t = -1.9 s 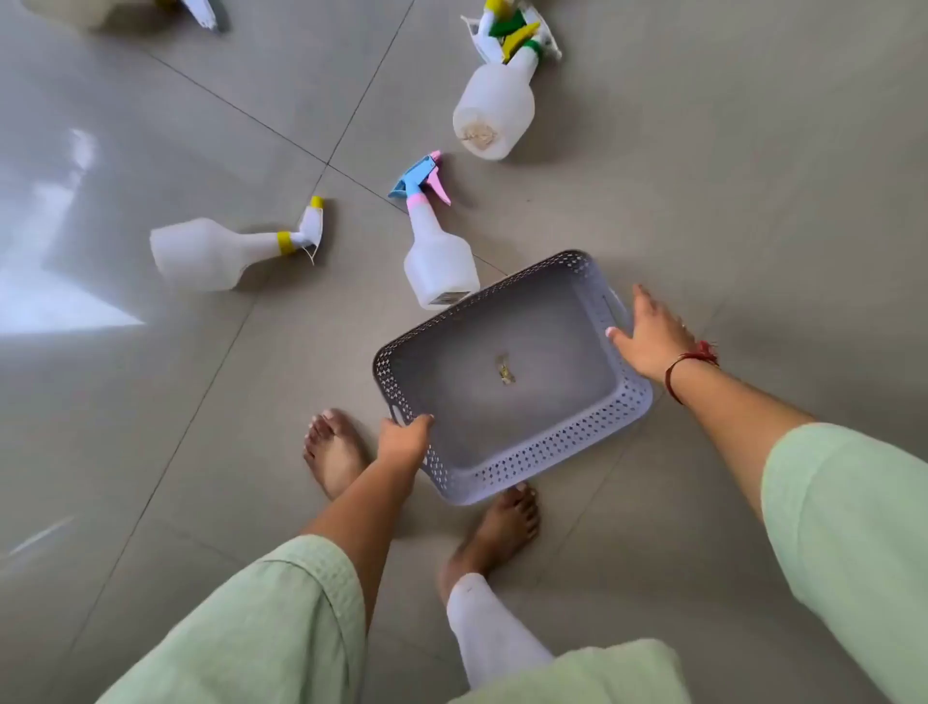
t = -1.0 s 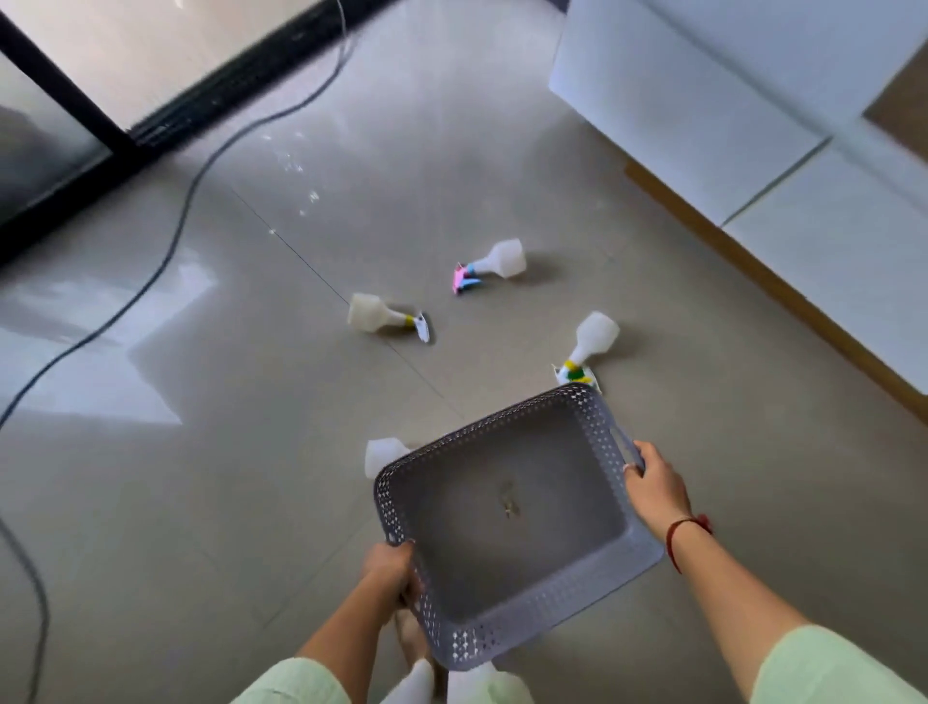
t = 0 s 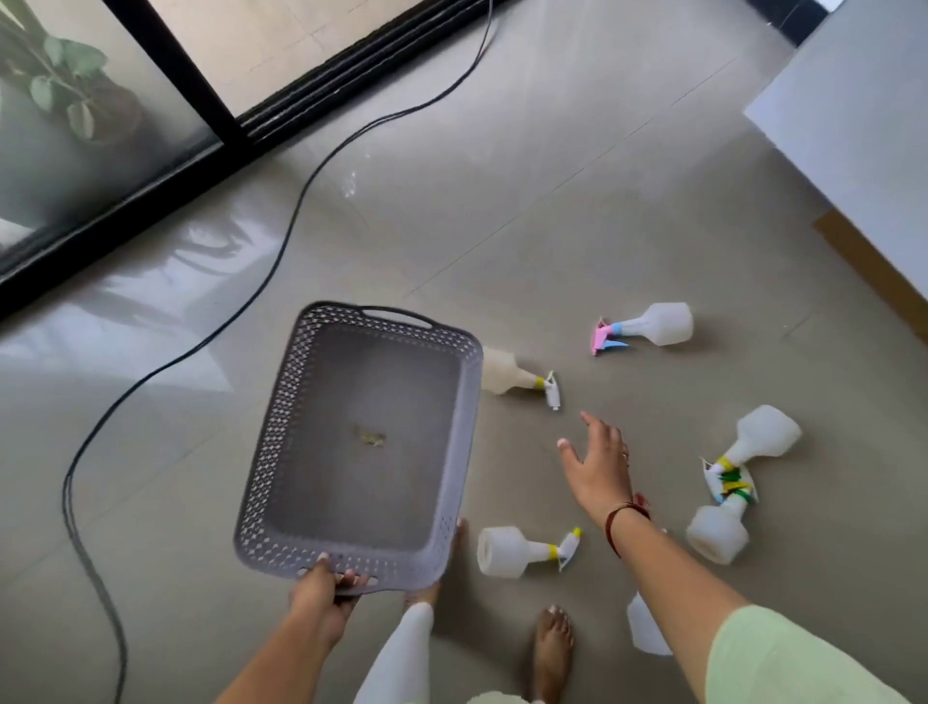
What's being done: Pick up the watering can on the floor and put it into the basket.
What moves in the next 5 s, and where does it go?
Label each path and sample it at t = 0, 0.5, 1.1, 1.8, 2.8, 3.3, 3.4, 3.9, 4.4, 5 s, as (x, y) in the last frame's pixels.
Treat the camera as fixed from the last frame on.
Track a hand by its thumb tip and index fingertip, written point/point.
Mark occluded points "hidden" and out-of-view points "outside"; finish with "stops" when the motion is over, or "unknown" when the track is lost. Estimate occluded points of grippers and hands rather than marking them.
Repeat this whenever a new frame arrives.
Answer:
gray perforated plastic basket: (362, 447) (365, 440) (422, 454) (430, 438) (428, 427) stops
cream spray bottle with white nozzle and yellow collar: (512, 375) (512, 375) (506, 365) (510, 353) (402, 474) (417, 475) (419, 478) (417, 479) (417, 502) (416, 502)
left hand: (328, 556)/(339, 569) (341, 514)/(349, 521) (350, 485)/(354, 493) (361, 477)/(340, 495) (411, 506)/(395, 488) (430, 500)/(396, 489) (443, 488)/(401, 477) (412, 487)/(395, 499) (408, 497)/(395, 534) (530, 563)/(519, 535)
right hand: (563, 444)/(583, 418) (526, 412)/(543, 383) (545, 389)/(551, 391) (545, 394)/(546, 394) (412, 478)/(398, 478) (497, 484)/(487, 461) (510, 498)/(497, 477) (553, 531)/(553, 518) (565, 539)/(563, 527) (584, 547)/(594, 533)

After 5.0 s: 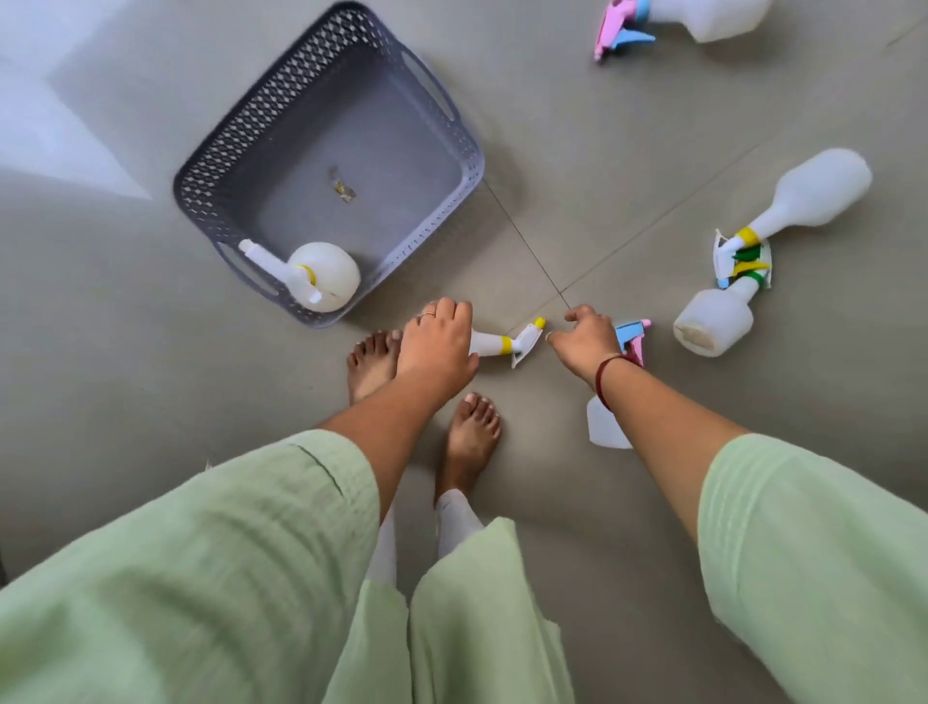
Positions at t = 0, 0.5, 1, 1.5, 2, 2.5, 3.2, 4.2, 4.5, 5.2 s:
white spray bottle with yellow nozzle: (478, 343) (469, 373) (454, 371) (475, 208) (383, 191) (365, 222) (354, 222) stops
spray bottle with blue head and pink trigger: (612, 406) (612, 406) (612, 406) (612, 406) (612, 406) (612, 406) (612, 406) (599, 407) (600, 393) (541, 173)
left hand: (473, 351)/(460, 317) (472, 341)/(477, 338) (467, 373)/(464, 352) (489, 218)/(461, 177) (225, 265)/(172, 244) (258, 266)/(219, 241) (566, 208)/(556, 145) (587, 334)/(593, 307) (597, 310)/(587, 281) (559, 62)/(522, 113)
right hand: (549, 333)/(564, 318) (528, 330)/(537, 327) (527, 338)/(538, 346) (515, 120)/(538, 156) (375, 170)/(402, 165) (332, 226)/(357, 198) (606, 233)/(660, 200) (606, 402)/(636, 386) (609, 383)/(632, 364) (537, 161)/(550, 122)

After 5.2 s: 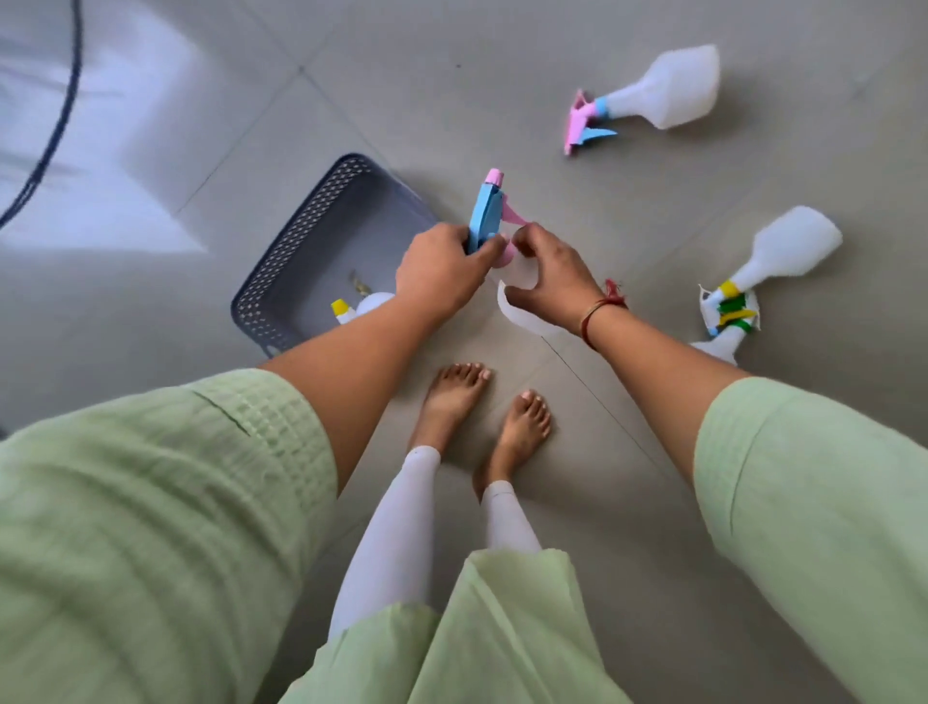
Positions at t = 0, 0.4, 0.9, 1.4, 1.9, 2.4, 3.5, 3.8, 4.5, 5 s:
spray bottle with blue head and pink trigger: (519, 276) (429, 265) (422, 272) (417, 268) (421, 275) stops
spray bottle with green collar and trigger: (724, 343) (724, 343) (724, 343) (724, 343) (724, 343) (724, 343) (781, 297) (683, 199) (383, 136) (347, 177)
left hand: (506, 235)/(485, 264) (414, 264)/(403, 298) (409, 299)/(411, 306) (427, 277)/(423, 307) (641, 268)/(623, 266) (722, 277)/(705, 282) (817, 205)/(787, 201) (740, 99)/(723, 80) (378, 95)/(385, 70) (289, 160)/(324, 144)
right hand: (505, 290)/(514, 254) (452, 245)/(442, 222) (410, 286)/(411, 280) (475, 248)/(493, 241) (745, 311)/(780, 300) (794, 361)/(826, 367) (792, 270)/(820, 264) (676, 181)/(701, 156) (378, 95)/(403, 88) (324, 174)/(350, 178)

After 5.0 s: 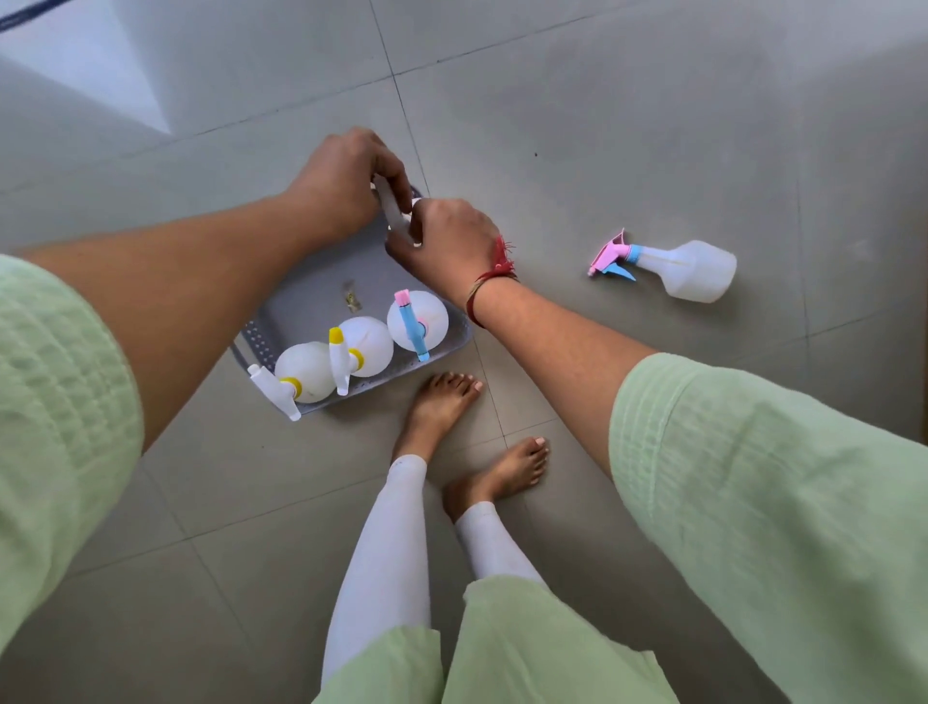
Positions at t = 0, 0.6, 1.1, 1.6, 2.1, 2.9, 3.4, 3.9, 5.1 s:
spray bottle with green collar and trigger: (402, 218) (397, 252) (405, 249) stops
spray bottle with yellow trigger and blue nozzle: (714, 430) (714, 430) (714, 430) (714, 430) (714, 430) (697, 420) (778, 344) (661, 135) (302, 276)
left hand: (365, 195)/(404, 194) (357, 218)/(400, 225) (385, 192)/(426, 159) (629, 278)/(668, 231) (671, 379)/(698, 360) (637, 398)/(650, 389) (731, 369)/(709, 317) (620, 192)/(605, 182) (243, 296)/(258, 281)
right hand: (391, 223)/(411, 232) (390, 258)/(407, 260) (474, 238)/(488, 259) (655, 334)/(655, 334) (684, 455)/(727, 470) (646, 432)/(644, 454) (717, 374)/(721, 388) (655, 220)/(627, 225) (399, 216)/(390, 223)

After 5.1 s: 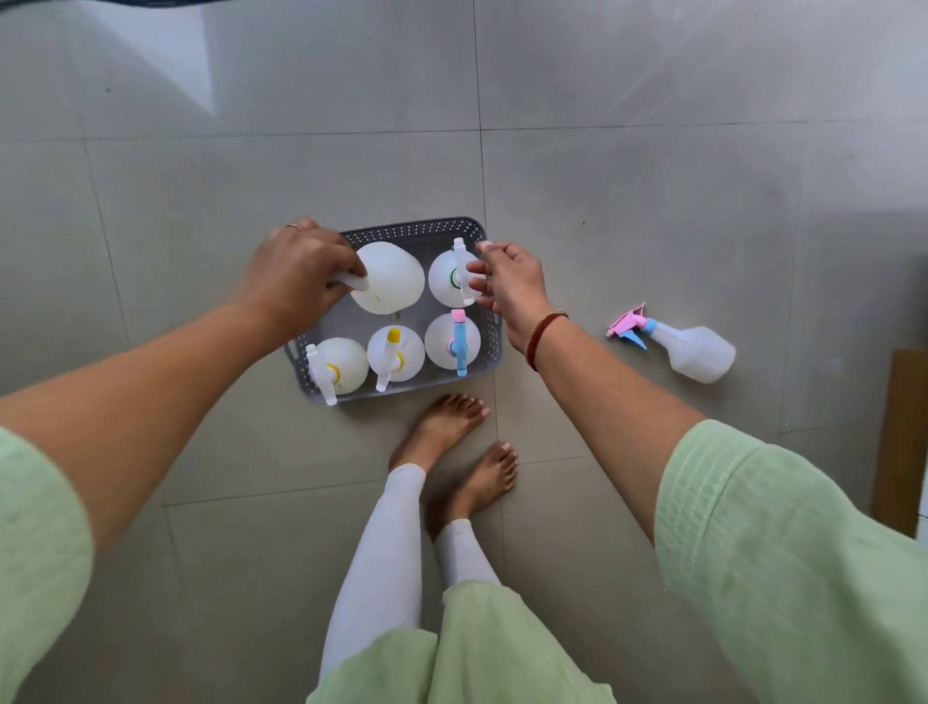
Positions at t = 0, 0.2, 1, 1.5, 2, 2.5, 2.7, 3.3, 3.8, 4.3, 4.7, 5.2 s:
spray bottle with yellow trigger and blue nozzle: (381, 277) (402, 298) stops
spray bottle with pink head and blue trigger: (687, 348) (687, 348) (687, 348) (687, 348) (687, 348) (688, 346) (685, 351) (547, 161) (277, 237) (328, 295) (335, 304) (324, 309)
left hand: (339, 282)/(353, 272) (366, 297)/(388, 299) (396, 299)/(416, 301) (522, 267)/(557, 242) (626, 340)/(648, 310) (594, 327)/(606, 302) (629, 306)/(618, 282) (561, 125)/(561, 99) (244, 246)/(265, 247) (317, 312)/(325, 313) (313, 316)/(328, 319) (290, 351)/(293, 301)
right hand: (486, 247)/(480, 252) (495, 257)/(487, 259) (559, 289)/(550, 292) (622, 302)/(618, 305) (670, 368)/(686, 342) (660, 325)/(656, 315) (648, 333)/(664, 315) (544, 194)/(559, 130) (469, 270)/(468, 235) (484, 311)/(478, 287) (485, 311)/(481, 288) (462, 323)/(484, 326)

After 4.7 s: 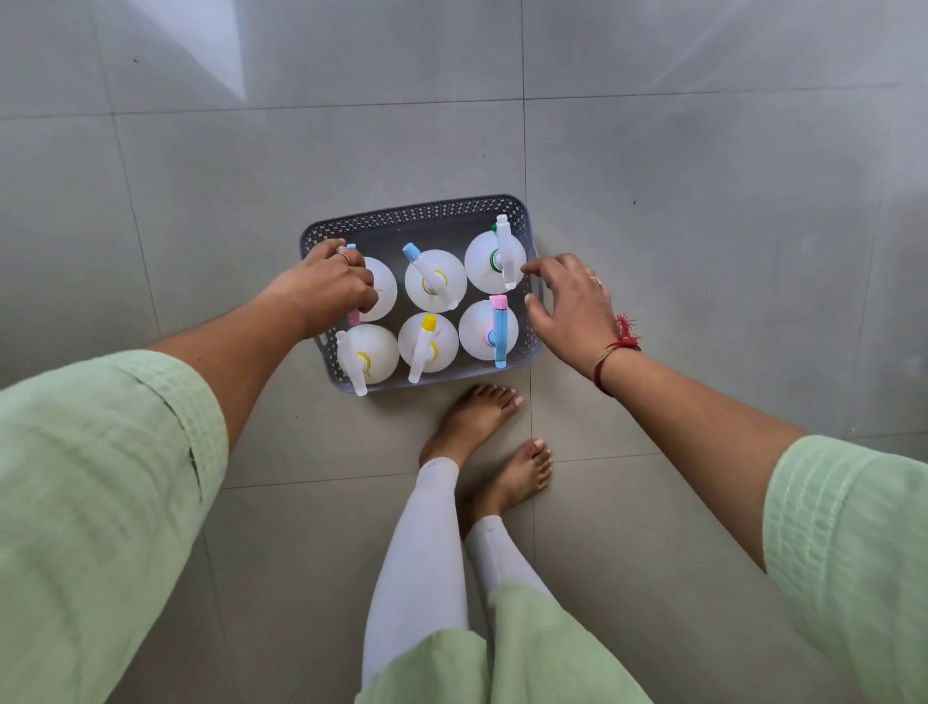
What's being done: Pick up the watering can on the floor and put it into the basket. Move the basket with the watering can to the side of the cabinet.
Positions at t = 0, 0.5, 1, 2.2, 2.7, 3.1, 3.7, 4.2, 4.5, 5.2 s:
gray perforated plastic basket: (420, 293) (420, 293) (420, 293) (423, 297) (491, 310) (761, 303) outside outside outside (917, 686)
cream spray bottle with white nozzle and yellow collar: (365, 356) (365, 356) (365, 356) (367, 358) (411, 371) (640, 328) outside outside outside outside
white spray bottle with yellow nozzle: (428, 343) (428, 343) (428, 343) (430, 347) (490, 371) (744, 386) outside outside outside outside
spray bottle with blue head and pink trigger: (489, 329) (489, 329) (489, 329) (503, 327) (589, 365) (902, 446) outside outside outside outside
spray bottle with green collar and trigger: (496, 260) (496, 260) (496, 260) (498, 262) (596, 283) outside outside outside outside outside
spray bottle with yellow trigger and blue nozzle: (434, 280) (434, 280) (434, 280) (436, 283) (512, 293) (802, 285) outside outside outside outside
spray bottle with pink head and blue trigger: (367, 287) (355, 292) (355, 292) (361, 292) (416, 284) (690, 200) outside outside outside outside
left hand: (344, 299)/(360, 304) (320, 336)/(324, 283) (358, 363)/(322, 347) (305, 319)/(312, 321) (343, 312)/(352, 311) (553, 165)/(572, 195) outside outside outside outside
right hand: (531, 297)/(527, 272) (506, 310)/(529, 314) (500, 312)/(519, 310) (542, 286)/(543, 289) (640, 323)/(631, 327) outside/(913, 414) outside outside outside outside

